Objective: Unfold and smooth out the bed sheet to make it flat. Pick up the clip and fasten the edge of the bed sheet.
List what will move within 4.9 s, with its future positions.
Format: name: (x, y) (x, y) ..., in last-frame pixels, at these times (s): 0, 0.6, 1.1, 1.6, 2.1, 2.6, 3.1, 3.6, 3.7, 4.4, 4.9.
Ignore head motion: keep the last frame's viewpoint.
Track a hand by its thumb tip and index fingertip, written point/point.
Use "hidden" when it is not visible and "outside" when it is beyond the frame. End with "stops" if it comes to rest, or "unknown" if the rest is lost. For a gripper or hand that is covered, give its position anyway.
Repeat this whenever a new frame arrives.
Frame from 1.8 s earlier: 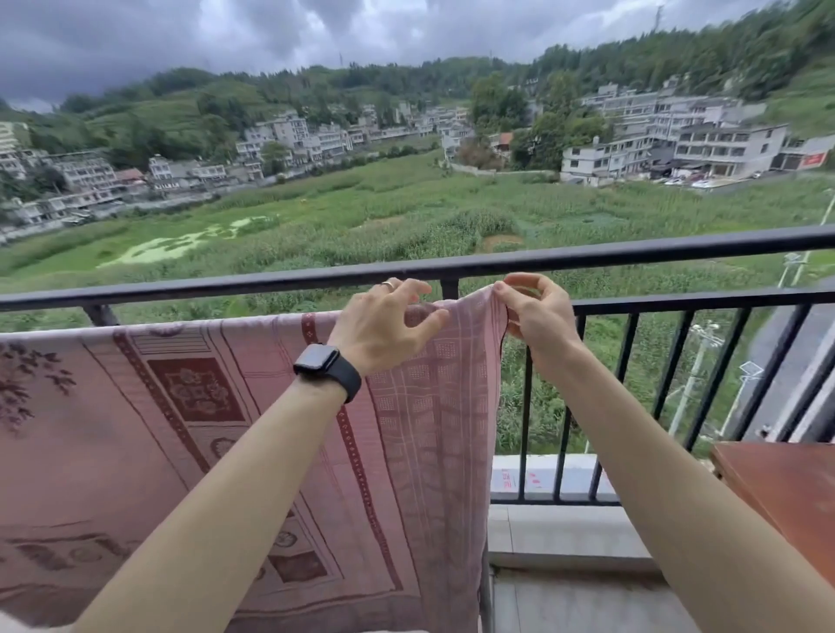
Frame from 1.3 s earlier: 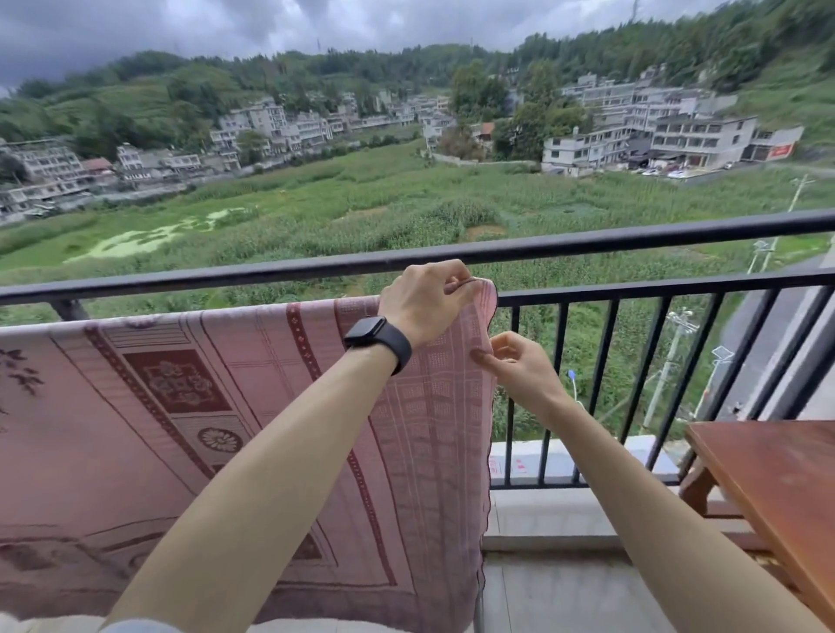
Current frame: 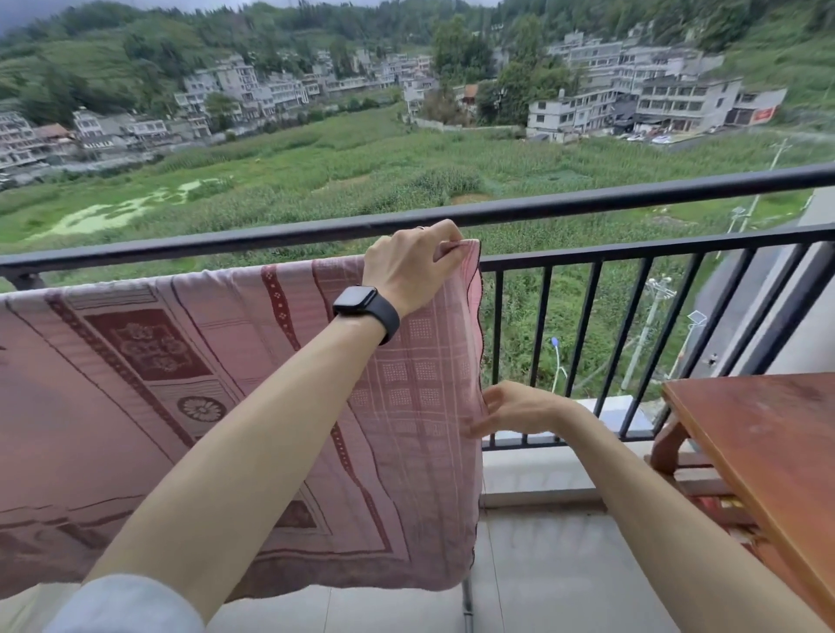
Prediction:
pink patterned bed sheet: (235, 424) (249, 431) (255, 432) (262, 433) (243, 425) (251, 416) (250, 411) (259, 388) (263, 380) (400, 394) (400, 394)
left hand: (466, 240)/(453, 241) (464, 242)/(450, 242) (469, 244)/(453, 244) (466, 248)/(453, 247) (471, 236)/(457, 238) (476, 236)/(459, 236) (482, 246)/(469, 249) (488, 246)/(474, 240) (488, 248)/(483, 238) (683, 545)/(693, 532) outside
right hand: (457, 427)/(467, 427) (489, 430)/(490, 431) (502, 459)/(500, 461) (490, 441)/(493, 450) (462, 350)/(461, 337) (461, 292)/(469, 297) (482, 292)/(481, 285) (489, 300)/(485, 292) (488, 303)/(484, 296) outside/(787, 626) outside

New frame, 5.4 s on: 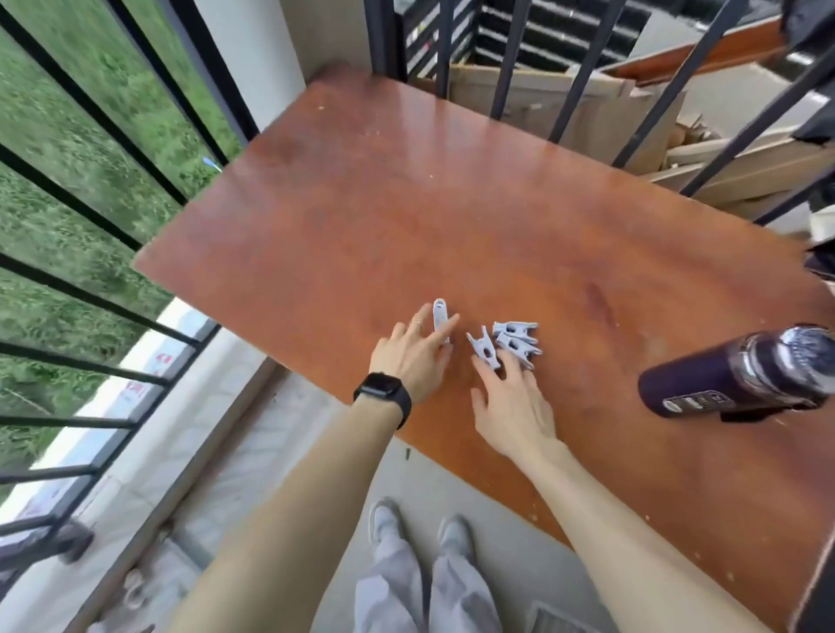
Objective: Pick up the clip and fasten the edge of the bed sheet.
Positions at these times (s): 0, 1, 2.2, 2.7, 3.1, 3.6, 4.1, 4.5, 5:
pale gray plastic clip: (441, 317) outside hidden hidden hidden hidden hidden hidden outside
pale gray plastic clip: (484, 348) outside hidden hidden hidden hidden hidden hidden hidden
left hand: (447, 344)/(456, 313) outside unknown
right hand: (477, 389)/(477, 355) outside unknown

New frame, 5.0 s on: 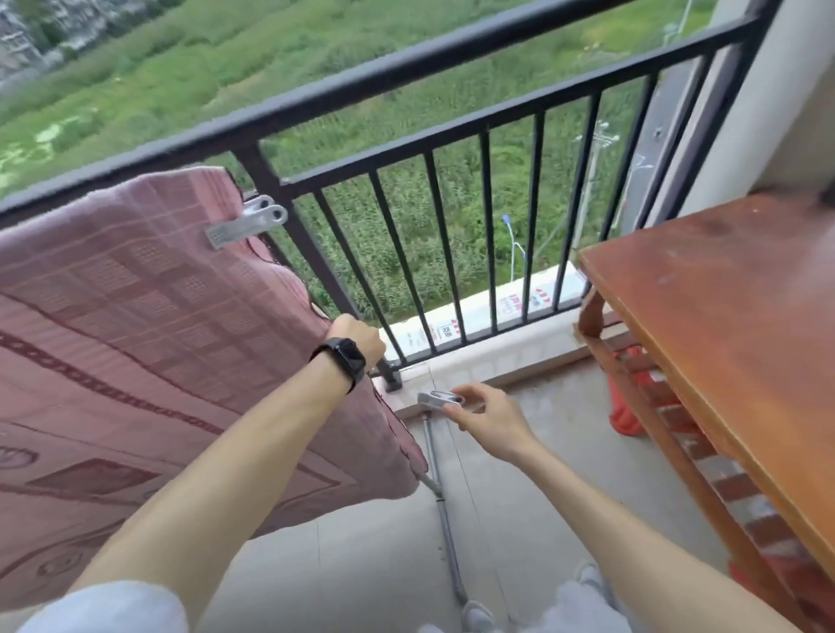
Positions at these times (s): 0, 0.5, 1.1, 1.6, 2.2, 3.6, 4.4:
pink patterned bed sheet: (157, 378) (120, 359) (166, 369) (179, 377) (228, 392) (91, 367) (91, 367)
pale gray plastic clip: (440, 401) (369, 426) (397, 430) (400, 443) (417, 431) (406, 429) (406, 429)
left hand: (362, 339)/(359, 351) (362, 346)/(362, 356) (390, 381)/(387, 390) (402, 395)/(396, 402) (404, 403)/(392, 405) (574, 449)/(575, 440) outside
right hand: (446, 407)/(449, 397) (373, 435)/(369, 423) (387, 445)/(381, 432) (397, 446)/(394, 438) (429, 431)/(425, 428) (664, 468)/(659, 460) outside

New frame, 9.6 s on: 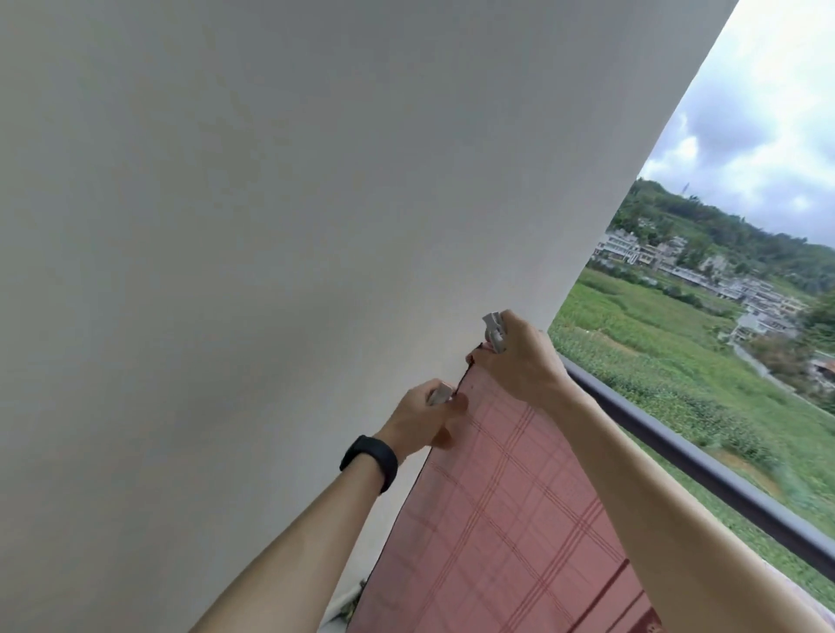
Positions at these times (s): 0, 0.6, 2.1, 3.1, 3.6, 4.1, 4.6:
pink patterned bed sheet: (522, 529) (508, 534) (507, 542) (494, 553) (570, 605) (538, 574) (506, 555)
pale gray plastic clip: (494, 332) (482, 337) (490, 340) (460, 349) (443, 494) (407, 492) hidden
left hand: (466, 398)/(456, 405) (463, 393)/(455, 398) (450, 403)/(453, 384) (424, 463)/(441, 422) (425, 484)/(426, 489) (414, 514)/(417, 504) (409, 515)/(414, 509)
right hand: (478, 348)/(495, 340) (479, 367)/(490, 343) (475, 369)/(481, 354) (444, 350)/(466, 353) (438, 498)/(429, 446) (403, 504)/(398, 480) (403, 495)/(407, 487)

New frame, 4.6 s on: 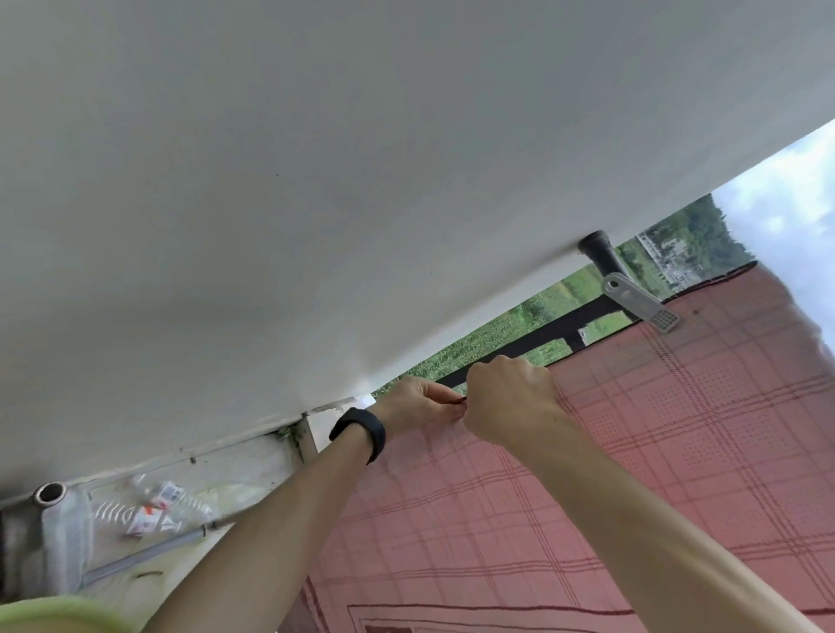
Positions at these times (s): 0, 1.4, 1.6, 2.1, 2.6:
pink patterned bed sheet: (600, 502) (540, 497) (540, 491) (538, 493) (534, 488)
pale gray plastic clip: hidden (425, 390) (423, 384) (427, 416) (427, 413)
left hand: (464, 412)/(468, 406) (429, 421)/(426, 416) (429, 421)/(426, 418) (434, 418)/(428, 416) (423, 415)/(427, 412)
right hand: (481, 395)/(481, 385) (430, 390)/(423, 374) (422, 386)/(423, 368) (429, 406)/(436, 394) (417, 391)/(413, 379)

